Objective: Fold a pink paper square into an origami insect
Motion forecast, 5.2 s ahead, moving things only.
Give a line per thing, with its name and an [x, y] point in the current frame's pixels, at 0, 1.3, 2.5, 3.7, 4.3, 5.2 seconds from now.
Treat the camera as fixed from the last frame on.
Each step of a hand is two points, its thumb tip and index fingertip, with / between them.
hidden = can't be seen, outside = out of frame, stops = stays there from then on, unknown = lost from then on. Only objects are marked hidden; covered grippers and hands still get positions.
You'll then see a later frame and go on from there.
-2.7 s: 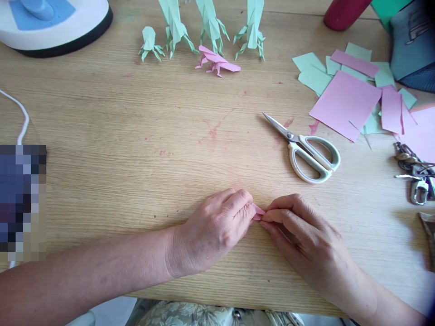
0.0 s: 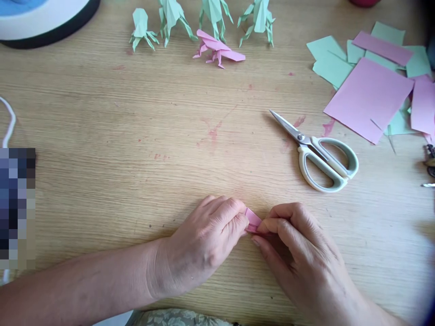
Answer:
left hand: [244, 226]/[252, 227] [245, 218]/[246, 225] [246, 219]/[249, 223] [246, 221]/[249, 221] [248, 222]/[246, 226] [238, 220]/[242, 224]
right hand: [263, 232]/[259, 233] [279, 237]/[271, 242] [312, 264]/[272, 244] [299, 267]/[265, 238] [295, 271]/[255, 243] [282, 260]/[249, 234]

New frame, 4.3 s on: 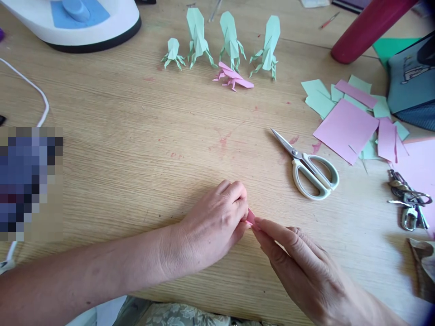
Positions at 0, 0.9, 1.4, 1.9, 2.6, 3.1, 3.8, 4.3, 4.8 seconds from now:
small folded pink paper: [251, 218] [247, 214] [245, 214] [246, 214] [241, 214] [240, 215] [238, 215] [247, 219] [249, 219]
left hand: [249, 219]/[246, 223] [241, 215]/[243, 221] [238, 216]/[240, 220] [240, 215]/[241, 218] [219, 239]/[238, 220] [217, 240]/[239, 221] [220, 250]/[230, 213] [238, 268]/[250, 221] [244, 277]/[251, 220]
right hand: [287, 260]/[255, 236] [277, 253]/[249, 229] [273, 250]/[248, 224] [268, 248]/[245, 223] [270, 249]/[245, 223] [268, 252]/[245, 225] [266, 250]/[240, 228] [263, 253]/[244, 229] [266, 255]/[249, 236]

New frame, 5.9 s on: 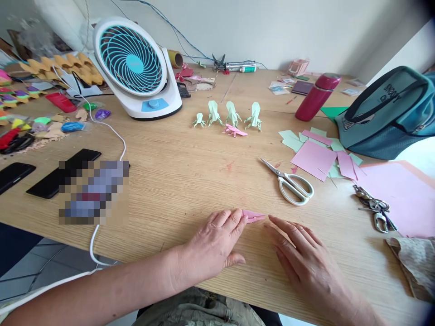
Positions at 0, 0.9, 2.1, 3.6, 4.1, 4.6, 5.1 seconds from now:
small folded pink paper: [251, 216] [243, 212] [246, 214] [241, 215] stops
left hand: [243, 260]/[252, 216] [239, 215]/[246, 216] [249, 206]/[245, 204] [238, 216]/[239, 220] [235, 212]/[235, 217] [233, 209]/[230, 217] [237, 212]/[234, 218]
right hand: [280, 245]/[264, 228] [247, 223]/[244, 210] [255, 215]/[253, 206] [246, 221]/[243, 224] [248, 217]/[243, 222] stops

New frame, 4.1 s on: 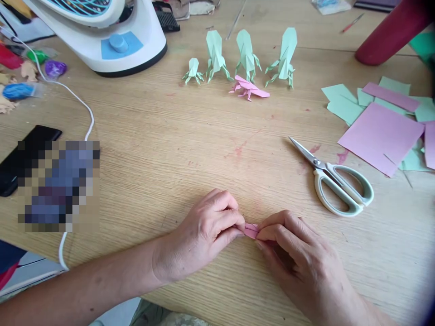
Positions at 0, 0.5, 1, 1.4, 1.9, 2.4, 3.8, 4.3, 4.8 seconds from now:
left hand: [245, 228]/[245, 234] [242, 226]/[237, 234] [248, 229]/[243, 235] [235, 224]/[234, 234] [234, 223]/[236, 233] [237, 225]/[237, 234] [243, 226]/[238, 234] [246, 227]/[238, 231] [238, 228]/[238, 233]
right hand: [265, 238]/[257, 245] [260, 237]/[257, 244] [260, 236]/[259, 245] [263, 237]/[260, 246] [261, 236]/[259, 244] [261, 236]/[260, 244] [266, 233]/[264, 245] [276, 253]/[254, 241] [290, 262]/[259, 243]

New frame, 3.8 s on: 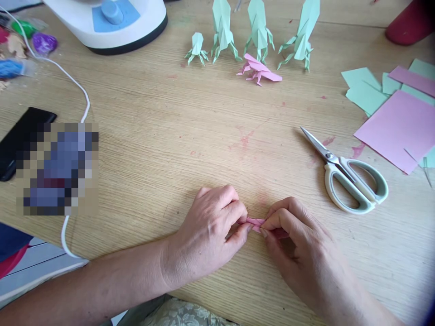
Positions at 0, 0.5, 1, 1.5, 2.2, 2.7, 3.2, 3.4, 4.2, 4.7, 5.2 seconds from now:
small folded pink paper: [257, 225] [256, 224] [257, 224] [257, 224] [256, 224] [258, 224] [258, 225] [254, 225] [271, 231] [270, 228] [268, 226]
left hand: [247, 219]/[242, 226] [250, 220]/[241, 223] [242, 221]/[241, 226] [239, 218]/[239, 227] [228, 219]/[235, 226] [246, 221]/[240, 201] [244, 213]/[243, 198] [234, 214]/[252, 201] [255, 280]/[266, 232] [258, 278]/[265, 230] [257, 275]/[263, 229]
right hand: [270, 227]/[268, 239] [280, 247]/[258, 235] [296, 258]/[263, 237] [294, 255]/[262, 236] [297, 257]/[260, 238] [298, 258]/[262, 242] [299, 260]/[264, 241] [290, 257]/[262, 236] [302, 260]/[277, 240] [305, 275]/[273, 243] [298, 267]/[271, 242]

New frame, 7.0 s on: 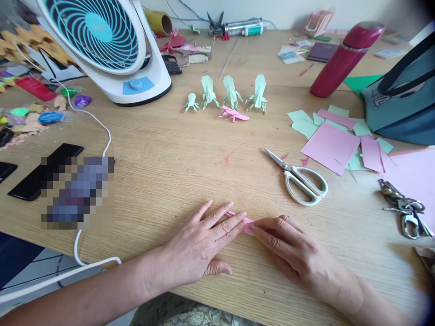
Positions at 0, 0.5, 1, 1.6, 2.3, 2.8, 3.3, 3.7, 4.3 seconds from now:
small folded pink paper: [247, 224] [247, 227] [247, 235] [239, 246] [237, 242] [237, 233] [241, 218] [246, 219] [242, 219]
left hand: [236, 273]/[249, 222] [228, 258]/[248, 223] [225, 262]/[245, 227] [227, 291]/[240, 240] [226, 283]/[239, 239] [229, 271]/[240, 226] [233, 227]/[242, 216] [237, 219]/[241, 214] [232, 226]/[244, 222]
right hand: [270, 247]/[247, 226] [275, 257]/[251, 236] [270, 251]/[255, 241] [246, 256]/[234, 243] [243, 260]/[227, 245] [241, 233]/[234, 233] [245, 221]/[241, 220] [249, 229]/[244, 222] [246, 231]/[241, 231]

